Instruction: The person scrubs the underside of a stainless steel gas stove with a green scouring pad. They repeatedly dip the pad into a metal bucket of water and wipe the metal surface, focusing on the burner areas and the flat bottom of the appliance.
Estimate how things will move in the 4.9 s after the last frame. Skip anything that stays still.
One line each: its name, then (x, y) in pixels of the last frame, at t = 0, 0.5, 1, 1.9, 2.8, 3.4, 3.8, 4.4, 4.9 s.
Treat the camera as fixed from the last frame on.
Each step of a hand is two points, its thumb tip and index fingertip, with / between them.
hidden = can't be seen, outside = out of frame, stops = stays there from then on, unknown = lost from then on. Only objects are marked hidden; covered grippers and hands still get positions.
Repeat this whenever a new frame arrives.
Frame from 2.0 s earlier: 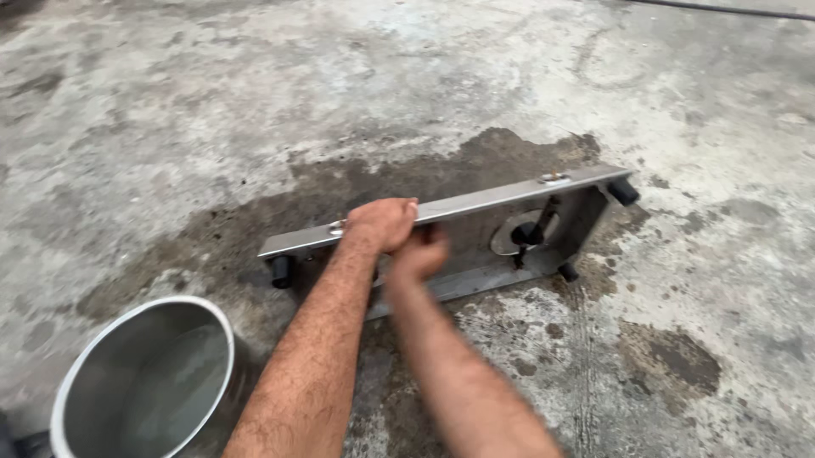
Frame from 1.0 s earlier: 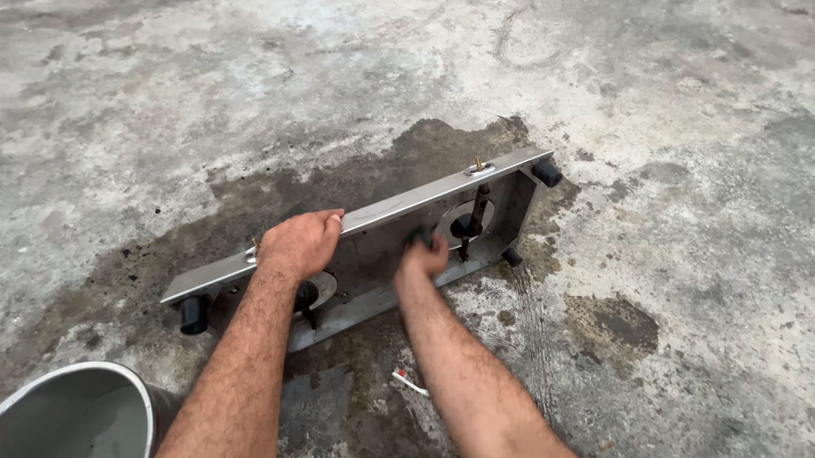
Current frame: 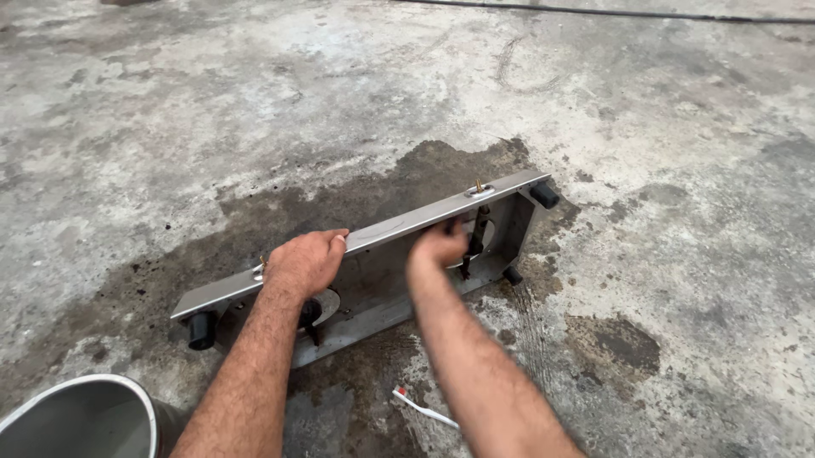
stainless steel gas stove: (379, 267) (380, 276) (364, 279) (358, 280) (367, 278) (369, 275) (376, 278) (355, 279) (337, 297)
green scouring pad: (450, 228) (494, 244) (478, 216) (493, 228) (489, 255) (480, 262) (470, 313) (443, 343) (445, 326)
left hand: (335, 239)/(341, 235) (336, 240)/(340, 232) (452, 220)/(450, 196) (450, 222)/(453, 197) (452, 222)/(455, 195) (446, 222)/(456, 196) (436, 234)/(444, 195) (374, 249)/(390, 213) (349, 264)/(367, 228)
right hand: (444, 224)/(448, 216) (484, 242)/(496, 231) (475, 213)/(473, 204) (485, 231)/(493, 227) (475, 272)/(481, 249) (477, 285)/(479, 279) (490, 293)/(488, 287) (452, 306)/(447, 313) (454, 285)/(451, 286)

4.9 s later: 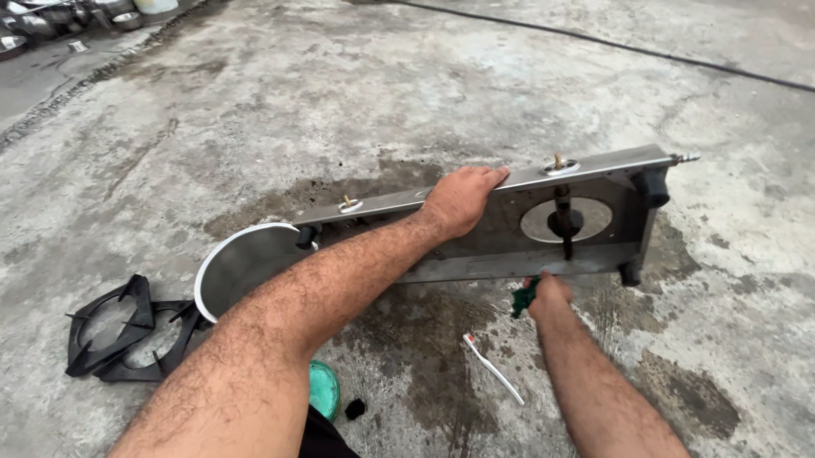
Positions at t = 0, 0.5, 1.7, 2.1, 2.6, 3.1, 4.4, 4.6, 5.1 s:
stainless steel gas stove: (452, 229) (469, 215) (472, 216) (486, 208) (510, 208) (528, 188) (503, 244) (521, 254) (502, 257)
green scouring pad: (523, 298) (551, 273) (549, 274) (548, 268) (553, 249) hidden (543, 317) (543, 332) (494, 314)
left hand: (481, 189)/(502, 168) (492, 186)/(512, 155) (498, 189)/(518, 161) (524, 190)/(541, 161) (574, 223)/(609, 192) (599, 274)/(646, 248) (528, 213)/(575, 195) (482, 218)/(522, 202) (446, 236)/(456, 193)
right hand: (544, 266)/(541, 267) (575, 244)/(571, 240) (575, 246)/(571, 242) (575, 241)/(568, 240) (582, 191)/(571, 192) (584, 187)/(574, 185) (558, 289)/(562, 292) (553, 303)/(554, 306) (511, 293)/(501, 298)

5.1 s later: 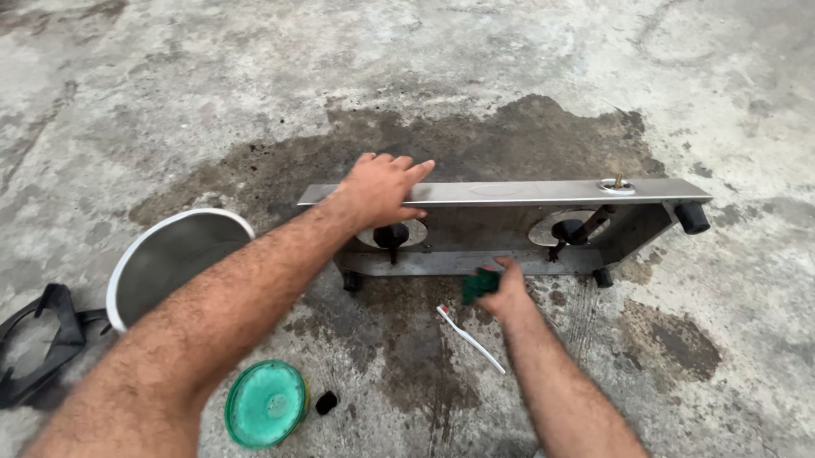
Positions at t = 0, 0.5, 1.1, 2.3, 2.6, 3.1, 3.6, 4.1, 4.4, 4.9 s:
stainless steel gas stove: (484, 229) (501, 227) (489, 218) (489, 224) (492, 225) (494, 214) stops
green scouring pad: (479, 285) (443, 252) (420, 252) (470, 252) (434, 254) (432, 260) (409, 264) (382, 253) (392, 261) (398, 255)
left hand: (418, 217)/(427, 164) (411, 206)/(397, 167) (415, 185)/(392, 178) (399, 179)/(391, 179) stops
right hand: (496, 261)/(486, 267) (460, 240)/(461, 243) (411, 281)/(421, 259) (460, 278)/(475, 268) (427, 282)/(440, 265) (387, 283)/(419, 262) (419, 273)/(413, 265) (383, 288)/(376, 269) (401, 295)/(394, 269) (400, 297)/(389, 262)

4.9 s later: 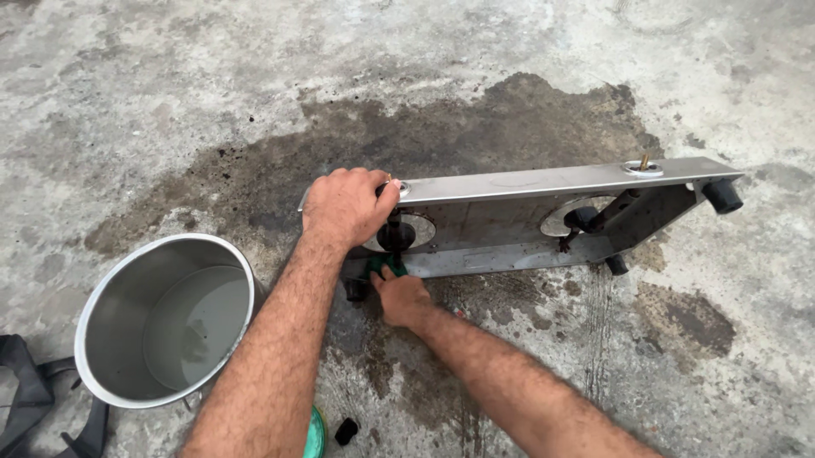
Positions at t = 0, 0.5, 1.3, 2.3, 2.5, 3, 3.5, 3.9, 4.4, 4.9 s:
stainless steel gas stove: (499, 223) (495, 226) (496, 226) (508, 233) (511, 232) (503, 241) (510, 239) (500, 240) (516, 240) (492, 244)
green scouring pad: (386, 265) (377, 270) (422, 252) (413, 300) (423, 308) (434, 318) (409, 349) (408, 343) (405, 298) (212, 280)
left hand: (393, 187)/(382, 186) (392, 185)/(380, 186) (395, 188)/(382, 188) (385, 203)/(362, 172) (379, 207)/(357, 174) (369, 211)/(357, 185) (368, 205)/(355, 175) (368, 201)/(352, 174) (378, 215)/(362, 182) (230, 288)/(199, 254)
right hand: (393, 311)/(376, 273) (394, 292)/(380, 276) (437, 266)/(426, 253) (426, 291)/(421, 288) (434, 291)/(423, 289) (424, 322)/(421, 308) (404, 309)/(414, 339) (405, 306)/(417, 335) (383, 306)/(406, 322) (270, 236)/(207, 279)

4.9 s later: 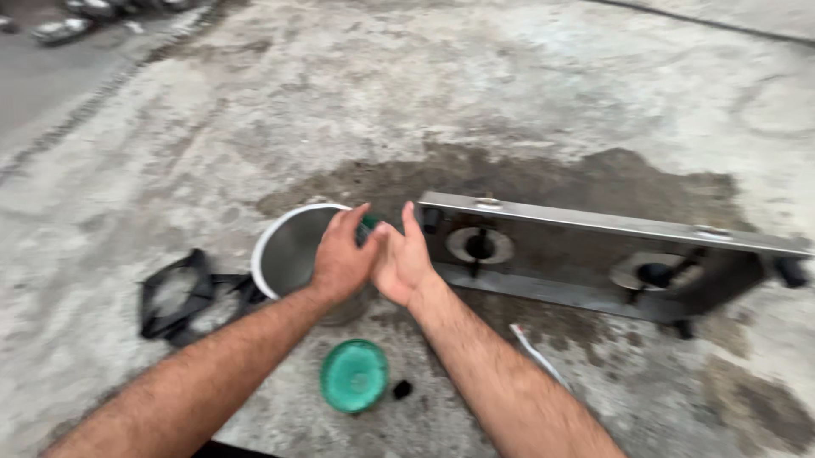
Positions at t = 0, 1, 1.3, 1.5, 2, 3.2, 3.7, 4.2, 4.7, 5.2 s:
green scouring pad: (369, 226) (330, 248) (356, 237) (376, 229) (435, 203) (435, 227) (439, 230) (465, 259) (444, 230) (463, 224)
left hand: (380, 233)/(367, 207) (340, 255)/(331, 253) (364, 242)/(354, 255) (417, 268)/(417, 279) (425, 193)/(438, 190) (432, 195)/(440, 212) (435, 195)/(442, 210) (436, 198)/(444, 210) (433, 194)/(442, 210) (433, 190)/(443, 209)
right hand: (411, 207)/(364, 227) (414, 289)/(396, 299) (422, 295)/(409, 300) (439, 297)/(427, 298) (442, 221)/(447, 207) (432, 235)/(435, 218) (443, 231)/(437, 230) (468, 258)/(474, 240) (448, 234)/(453, 219) (468, 234)/(474, 218)

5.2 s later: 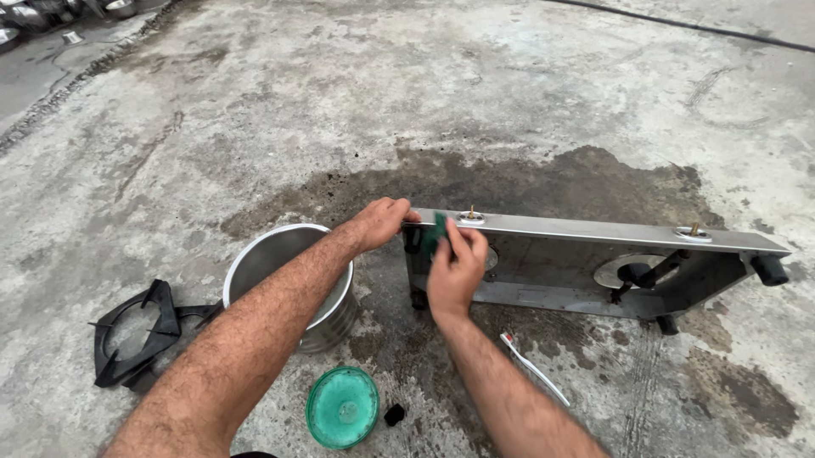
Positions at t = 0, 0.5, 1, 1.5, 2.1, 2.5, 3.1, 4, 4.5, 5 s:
green scouring pad: (436, 235) (431, 244) (418, 229) (407, 230) (411, 243) (417, 243) (418, 258) (410, 255) hidden hidden
left hand: (401, 202)/(413, 220) (403, 202)/(415, 220) (398, 197)/(412, 208) (398, 191)/(399, 196) (408, 213)/(416, 212) (411, 213)/(417, 219) (412, 211)/(418, 215) (412, 212)/(417, 218) (402, 225)/(414, 213) (357, 227)/(364, 199)
right hand: (442, 245)/(446, 228) (429, 259)/(429, 253) (427, 239)/(425, 222) (419, 246)/(417, 230) (404, 248)/(409, 234) (427, 242)/(416, 232) (418, 260)/(424, 256) (416, 269)/(421, 261) (297, 291)/(293, 270) (284, 312)/(291, 311)

